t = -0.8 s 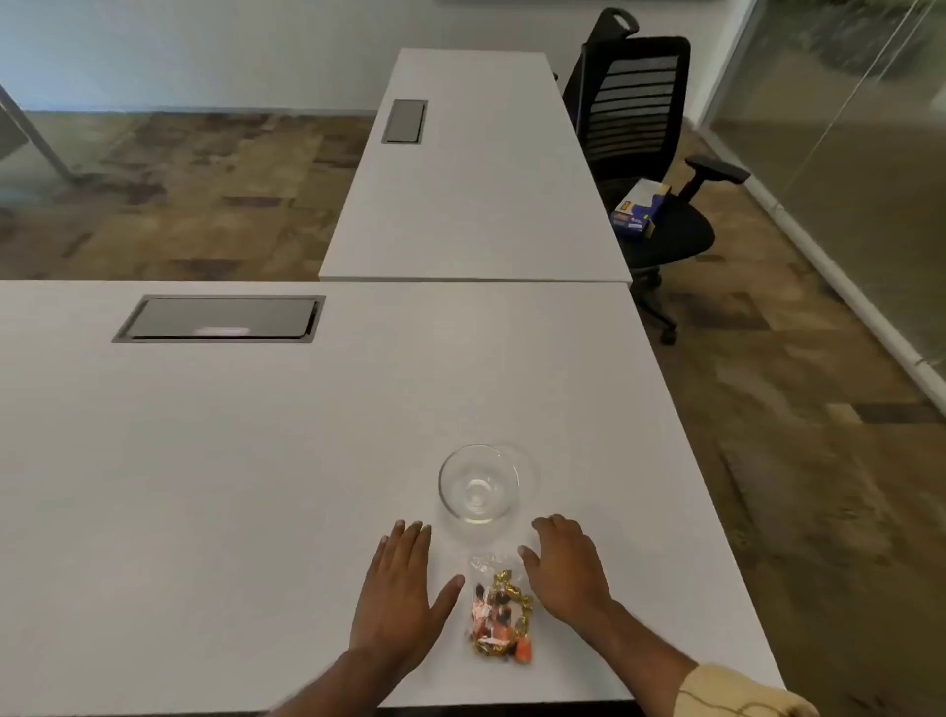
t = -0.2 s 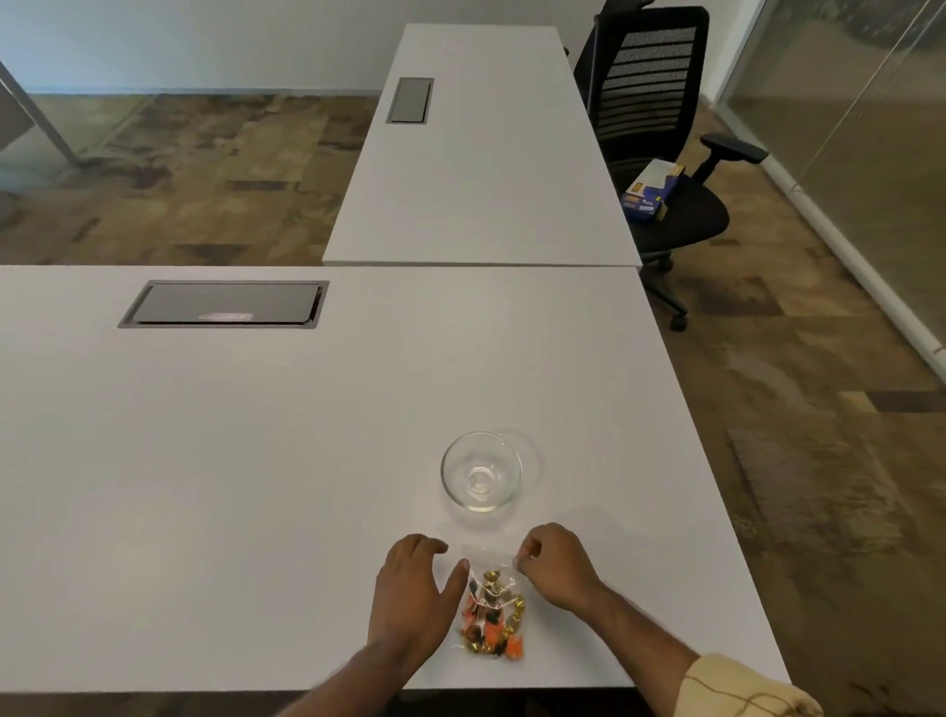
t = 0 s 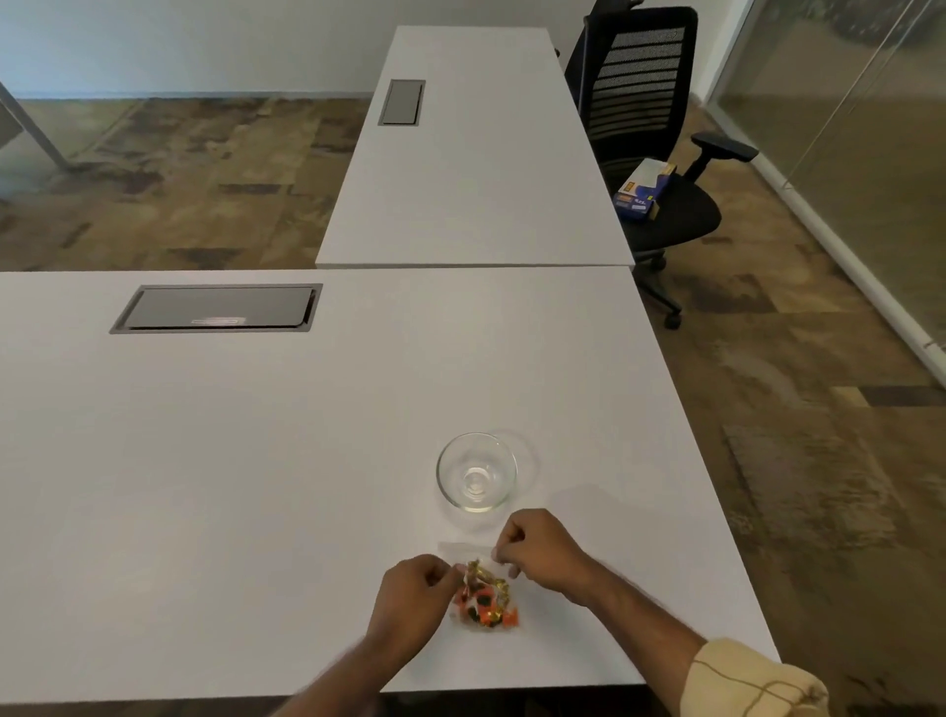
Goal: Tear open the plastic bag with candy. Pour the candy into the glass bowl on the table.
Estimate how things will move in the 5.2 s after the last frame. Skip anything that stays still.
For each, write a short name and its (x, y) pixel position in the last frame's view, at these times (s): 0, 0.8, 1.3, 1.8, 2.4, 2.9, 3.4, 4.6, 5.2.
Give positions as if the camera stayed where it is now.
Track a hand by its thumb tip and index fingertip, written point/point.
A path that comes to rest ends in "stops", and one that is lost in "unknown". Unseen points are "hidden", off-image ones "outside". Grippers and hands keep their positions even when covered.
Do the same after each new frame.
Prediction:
clear plastic bag: (485, 588) (471, 569) (473, 553) (468, 542) (505, 463) (532, 456) (527, 452) (488, 458) (472, 479)
orange and gold wrapped candies: (485, 599) (474, 561) (467, 537) (463, 534) (507, 466) (545, 466) (505, 460) hidden (470, 479)
left hand: (458, 563)/(457, 592) (458, 558)/(468, 575) (458, 520)/(464, 558) (451, 515)/(418, 542) (476, 448)/(467, 476) (426, 471)/(427, 479) (433, 489)/(446, 498) (465, 439)/(493, 451) (435, 443)/(459, 452)
right hand: (499, 554)/(506, 553) (473, 551)/(479, 572) (486, 524)/(486, 551) (504, 520)/(523, 531) (517, 444)/(450, 467) (537, 443)/(522, 441) (516, 442)/(515, 436) (502, 449)/(490, 442) (495, 495)/(492, 500)

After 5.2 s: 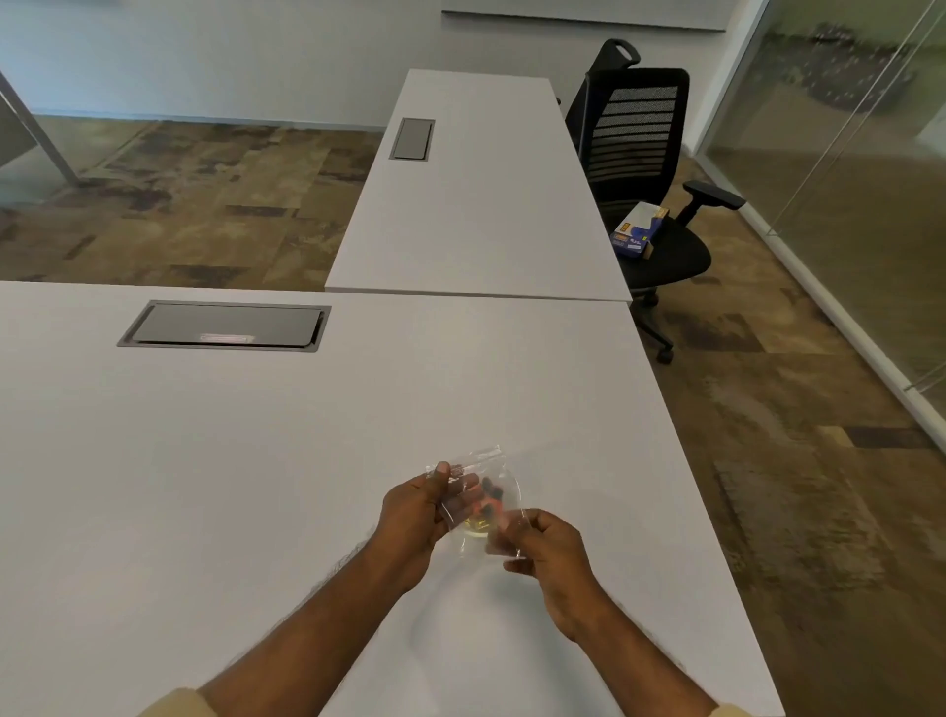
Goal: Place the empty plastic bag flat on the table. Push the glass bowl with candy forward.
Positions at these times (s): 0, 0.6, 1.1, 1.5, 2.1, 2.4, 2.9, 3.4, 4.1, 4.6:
clear plastic bag: (480, 503) (478, 529) (477, 545) (479, 586) (473, 636) (471, 641) (463, 636) stops
orange and gold wrapped candies: (485, 504) (485, 504) (485, 504) (485, 504) (485, 504) (485, 504) (485, 504) (479, 497) (561, 406) (584, 402)
glass bowl: (483, 497) (483, 497) (483, 497) (483, 497) (483, 497) (483, 497) (483, 497) (482, 495) (560, 412) (580, 407)
left hand: (444, 466)/(466, 475) (452, 516)/(473, 524) (464, 543)/(469, 548) (449, 573)/(452, 578) (444, 588)/(444, 598) (449, 598)/(432, 599) (446, 498)/(429, 492) (452, 514)/(448, 487) (536, 427)/(531, 407) (555, 420)/(548, 404)
right hand: (502, 519)/(499, 524) (508, 518)/(503, 523) (496, 539)/(492, 542) (507, 564)/(508, 566) (496, 595)/(503, 598) (501, 586)/(512, 601) (529, 511)/(533, 508) (508, 519)/(513, 488) (581, 438)/(583, 413) (597, 431)/(601, 409)

